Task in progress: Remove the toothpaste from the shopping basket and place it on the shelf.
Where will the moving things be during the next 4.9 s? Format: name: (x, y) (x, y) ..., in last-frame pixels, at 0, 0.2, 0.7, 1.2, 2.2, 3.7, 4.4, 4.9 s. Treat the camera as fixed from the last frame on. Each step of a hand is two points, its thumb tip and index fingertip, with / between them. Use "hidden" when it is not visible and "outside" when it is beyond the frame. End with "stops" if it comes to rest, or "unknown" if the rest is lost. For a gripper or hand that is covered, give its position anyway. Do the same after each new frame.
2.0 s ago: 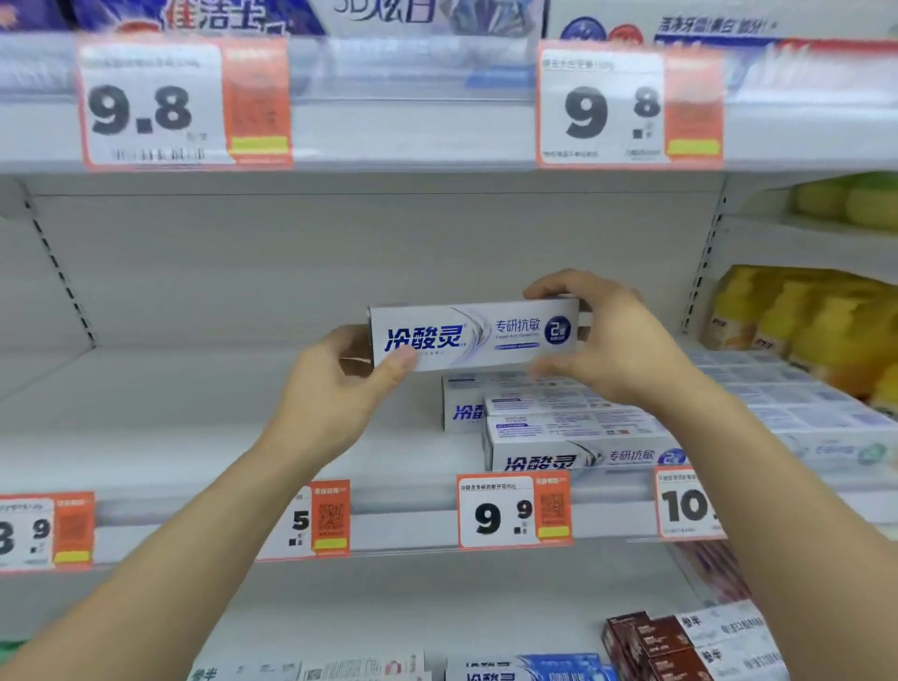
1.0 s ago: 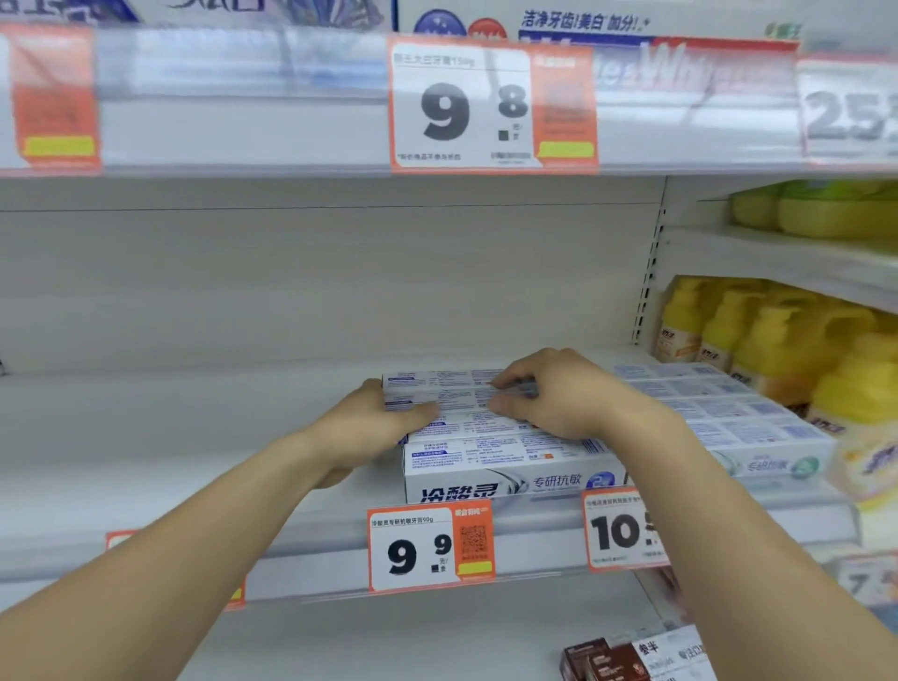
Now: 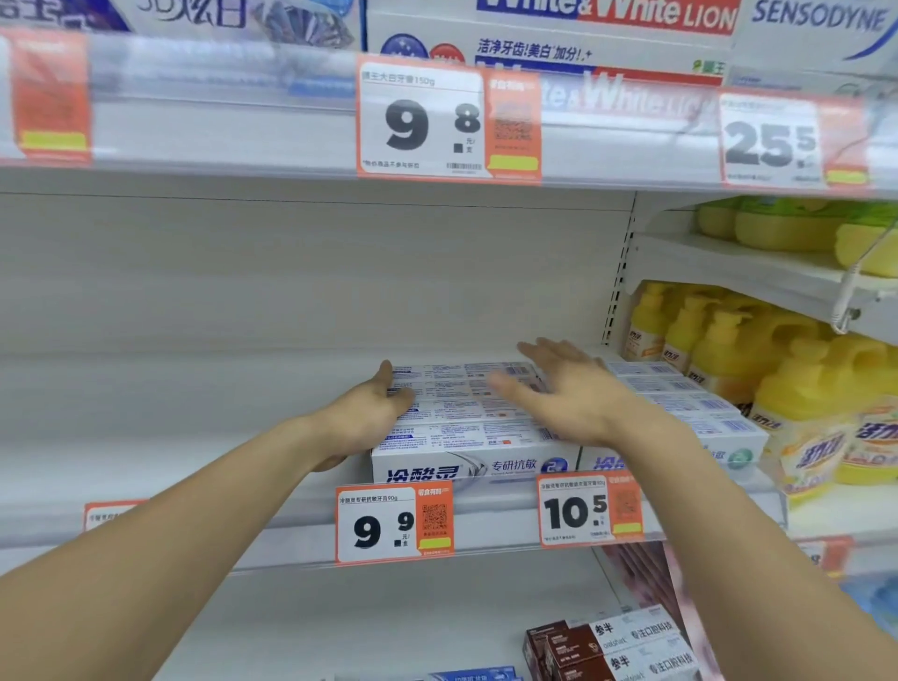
rose and white CB-1 toothpaste box: hidden hidden hidden outside outside outside (22, 413) outside
left hand: (411, 387)/(385, 358) (411, 386)/(388, 358) (342, 516)/(352, 525) outside outside outside/(233, 641) outside outside
right hand: (492, 378)/(516, 343) (513, 394)/(533, 367) (398, 494)/(422, 494) outside outside outside (72, 420)/(126, 367) outside/(10, 453)

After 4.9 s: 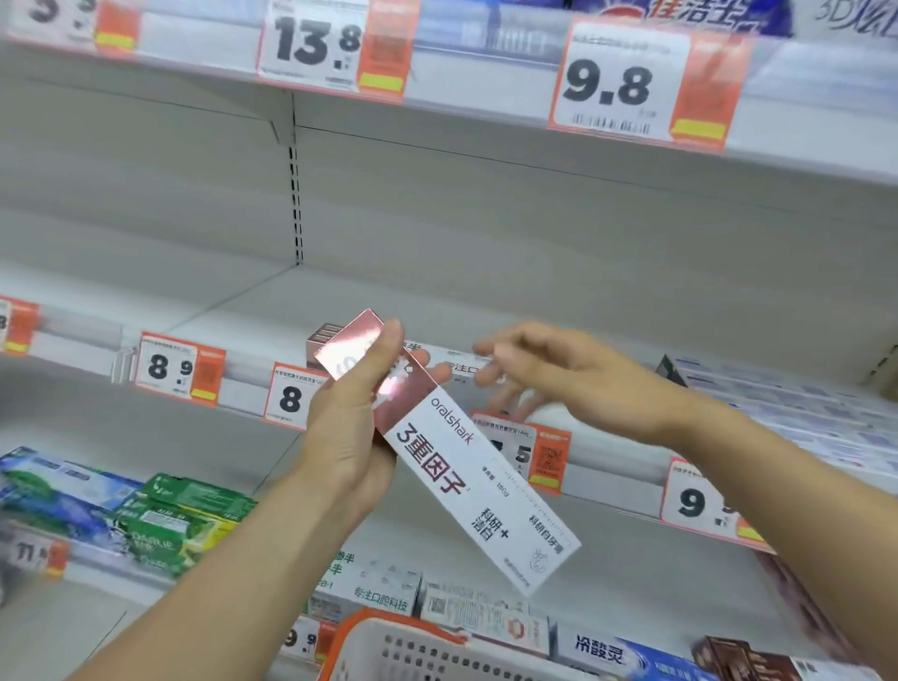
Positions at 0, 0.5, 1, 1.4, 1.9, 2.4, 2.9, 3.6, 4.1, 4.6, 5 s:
brown and white SP-1 toothpaste box: (446, 452) (606, 291) (565, 378) (576, 411) (585, 412) (581, 413) (597, 421) stops
rose and white CB-1 toothpaste box: (428, 359) (413, 363) (337, 351) (369, 355) (374, 355) (371, 357) (373, 366) stops
left hand: (407, 331)/(413, 349) (518, 381)/(511, 339) (453, 391)/(421, 345) (482, 402)/(454, 349) (464, 404)/(459, 363) (462, 392)/(460, 362) (484, 396)/(472, 355) outside outside outside outside
right hand: (493, 366)/(478, 360) (621, 324)/(627, 270) (578, 403)/(569, 348) (577, 461)/(564, 385) (606, 456)/(612, 391) (655, 441)/(677, 407) (660, 447)/(678, 400) outside outside outside outside

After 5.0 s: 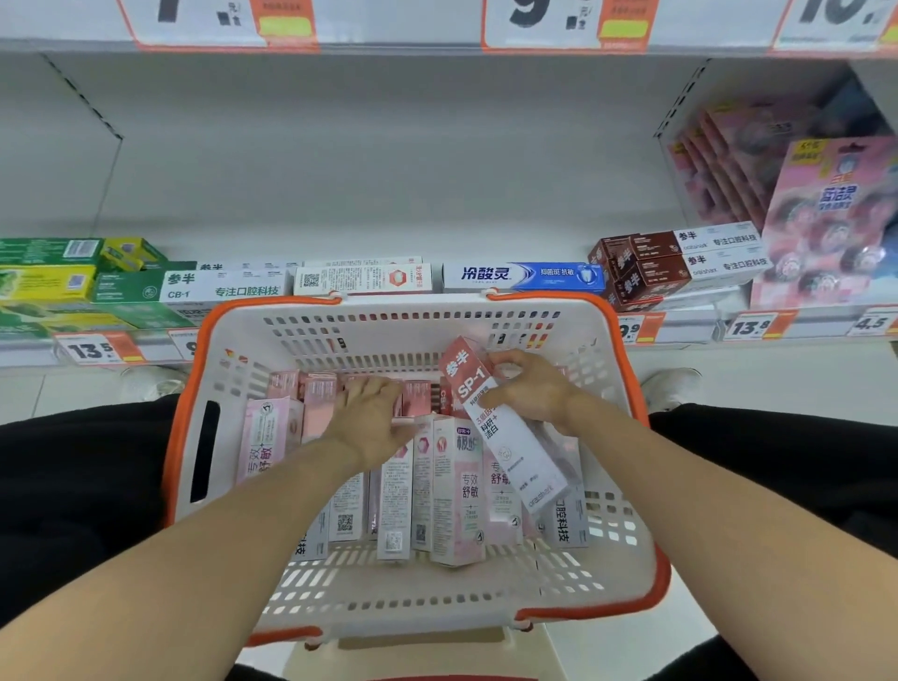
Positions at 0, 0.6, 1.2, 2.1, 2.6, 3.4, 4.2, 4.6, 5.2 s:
brown and white SP-1 toothpaste box: (502, 428) (506, 436) (500, 438) (375, 315) (252, 239) hidden outside outside outside
rose and white CB-1 toothpaste box: (314, 506) (314, 506) (323, 495) (135, 414) outside outside outside outside outside
left hand: (417, 423)/(402, 383) (303, 418)/(288, 384) (357, 422)/(352, 388) (179, 196)/(242, 185) (95, 125)/(184, 157) outside/(70, 63) outside outside outside
right hand: (476, 403)/(483, 364) (475, 418)/(481, 373) (464, 421)/(468, 372) (353, 293)/(325, 254) (261, 244)/(271, 160) outside outside outside outside

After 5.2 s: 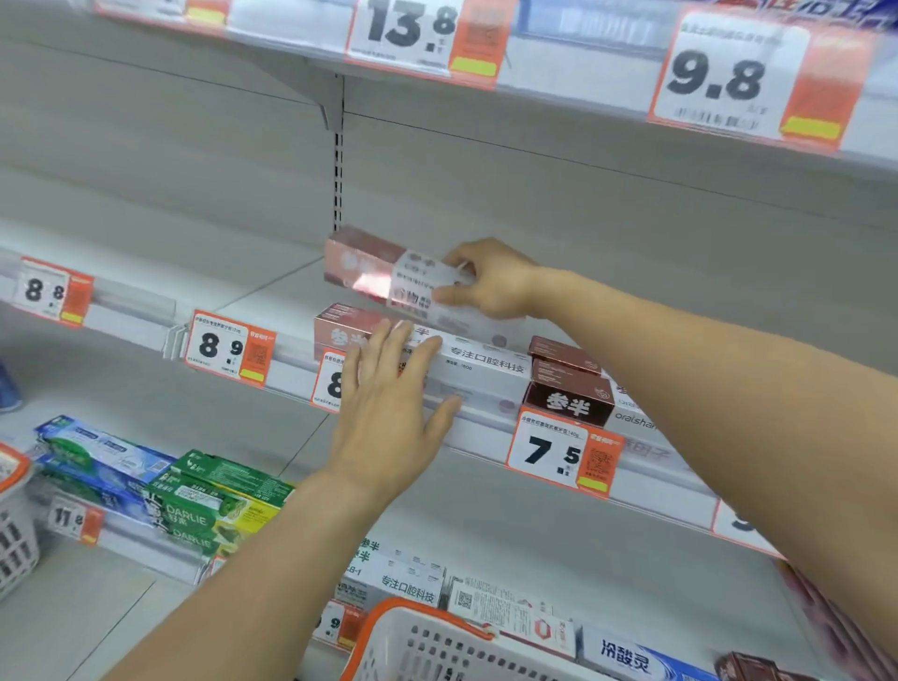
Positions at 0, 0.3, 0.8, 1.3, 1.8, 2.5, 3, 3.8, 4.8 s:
rose and white CB-1 toothpaste box: (424, 288) (431, 316) (410, 312) stops
rose and white CB-1 toothpaste box: outside outside outside outside outside outside outside outside (629, 416)
pink and white toothpaste box: outside outside outside outside outside outside outside outside (517, 538)
left hand: (456, 392)/(436, 337) (457, 393)/(431, 347) (543, 387)/(500, 319) (534, 393)/(510, 349) (619, 497)/(611, 504) outside outside outside (500, 389)/(473, 408)
right hand: (433, 297)/(444, 271) (455, 327)/(457, 308) (584, 416)/(579, 354) (589, 416)/(579, 365) (612, 562)/(611, 561) outside outside outside (602, 461)/(582, 378)

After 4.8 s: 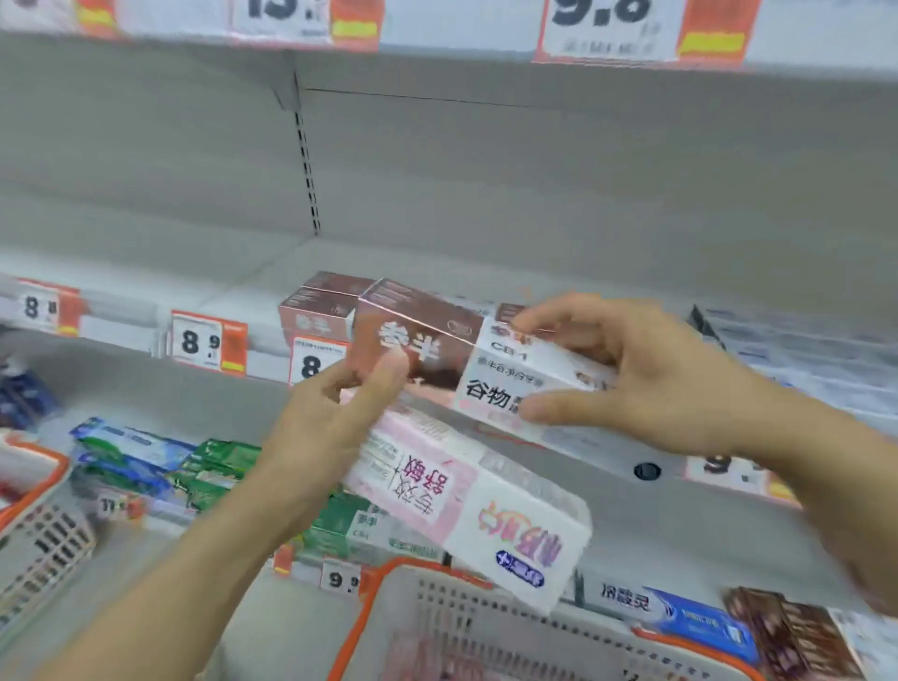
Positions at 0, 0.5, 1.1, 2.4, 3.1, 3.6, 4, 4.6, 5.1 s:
rose and white CB-1 toothpaste box: (505, 379) (396, 260) hidden hidden (402, 280) stops
pink and white toothpaste box: (460, 498) (379, 362) (224, 263) (224, 300) stops
pink and white toothpaste box: outside outside outside outside outside outside outside outside (483, 671)
pink and white toothpaste box: outside outside outside outside outside outside outside outside (344, 620)
left hand: (415, 361)/(414, 380) (329, 275)/(324, 308) (150, 201)/(163, 223) (180, 264)/(189, 255) (232, 310)/(244, 324) (381, 659)/(387, 640) outside outside (364, 553)/(365, 551)
right hand: (523, 421)/(511, 340) (408, 289)/(409, 266) (244, 236)/(260, 211) (192, 312)/(194, 270) (317, 383)/(306, 373) outside outside outside outside/(490, 659)

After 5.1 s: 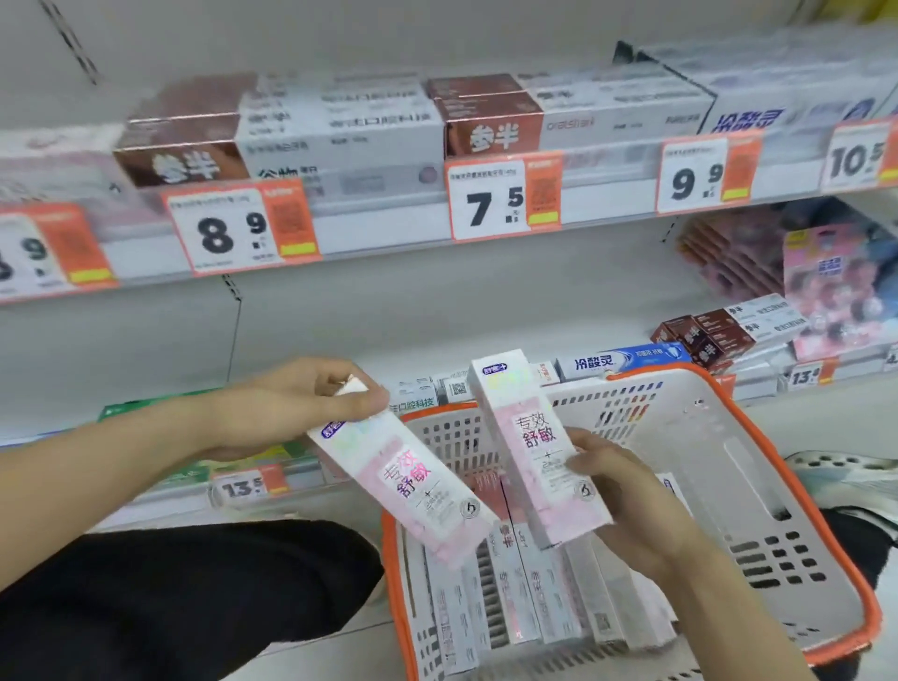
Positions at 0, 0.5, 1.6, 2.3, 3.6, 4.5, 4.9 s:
pink and white toothpaste box: (540, 449) (387, 423) (349, 441) (293, 449) (3, 104) outside hidden
pink and white toothpaste box: (404, 470) (314, 469) (295, 459) (207, 457) outside outside outside
left hand: (390, 408)/(382, 412) (292, 398)/(323, 398) (290, 360)/(337, 390) (285, 393)/(305, 367) outside outside outside
right hand: (568, 474)/(532, 443) (414, 438)/(393, 424) (329, 477)/(346, 446) (294, 476)/(332, 391) (29, 80)/(18, 42) outside outside

